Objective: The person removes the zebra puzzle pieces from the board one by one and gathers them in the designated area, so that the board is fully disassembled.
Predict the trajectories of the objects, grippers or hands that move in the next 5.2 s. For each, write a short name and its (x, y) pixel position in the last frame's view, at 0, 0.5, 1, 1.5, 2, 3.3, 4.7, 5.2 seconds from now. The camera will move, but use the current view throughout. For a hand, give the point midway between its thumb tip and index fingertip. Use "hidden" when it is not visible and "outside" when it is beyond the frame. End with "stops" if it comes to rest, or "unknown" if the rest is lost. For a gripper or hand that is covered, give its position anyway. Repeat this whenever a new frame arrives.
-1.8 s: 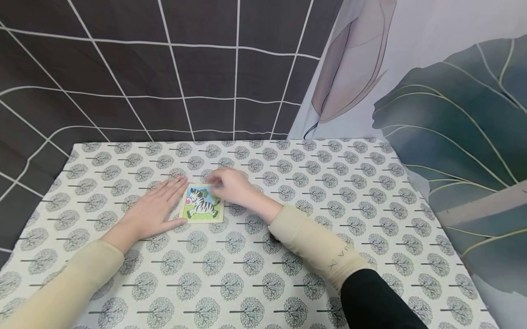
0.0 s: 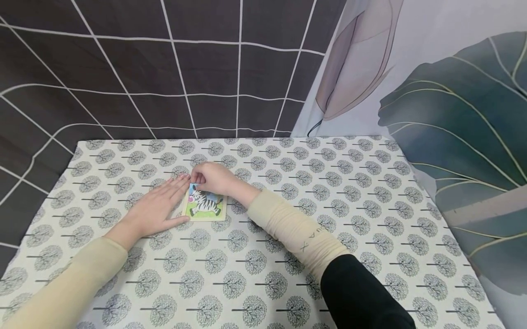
blue puzzle piece with zebra head: (194, 189) (202, 185) (236, 183) (249, 185) (251, 184) hidden hidden hidden
right hand: (196, 186) (205, 180) (239, 177) (252, 181) (254, 180) (209, 184) (206, 190) (207, 189)

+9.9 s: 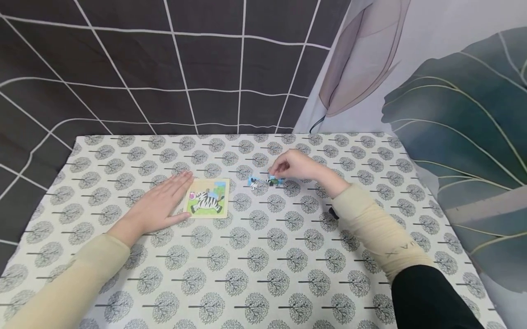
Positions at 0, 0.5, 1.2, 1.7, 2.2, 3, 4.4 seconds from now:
right hand: (277, 176) (279, 178) (264, 170) (237, 177) (220, 184) (217, 191) (219, 188)

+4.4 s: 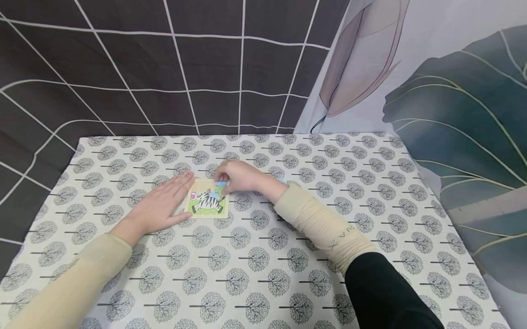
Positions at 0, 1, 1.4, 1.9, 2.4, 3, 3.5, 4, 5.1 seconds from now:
puzzle piece with green tree and sky: (221, 186) (227, 179) (260, 175) (293, 180) (303, 183) stops
right hand: (220, 189) (228, 176) (263, 171) (298, 175) (306, 178) (306, 178) (282, 177) (239, 184) (198, 192)

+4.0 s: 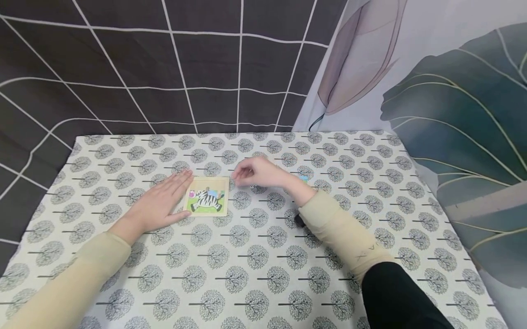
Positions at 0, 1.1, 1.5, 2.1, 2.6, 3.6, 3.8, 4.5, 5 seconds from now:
right hand: (238, 182) (197, 191) (196, 194) stops

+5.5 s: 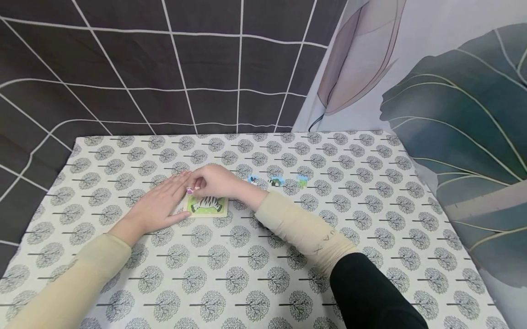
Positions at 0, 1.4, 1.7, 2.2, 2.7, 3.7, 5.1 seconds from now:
puzzle piece with pink zebra muzzle: (192, 190) (253, 198) (253, 198) (253, 199) (253, 199) (253, 199) hidden
right hand: (194, 193) (256, 201) (256, 201) (253, 191) (233, 188) (210, 192) (208, 190)

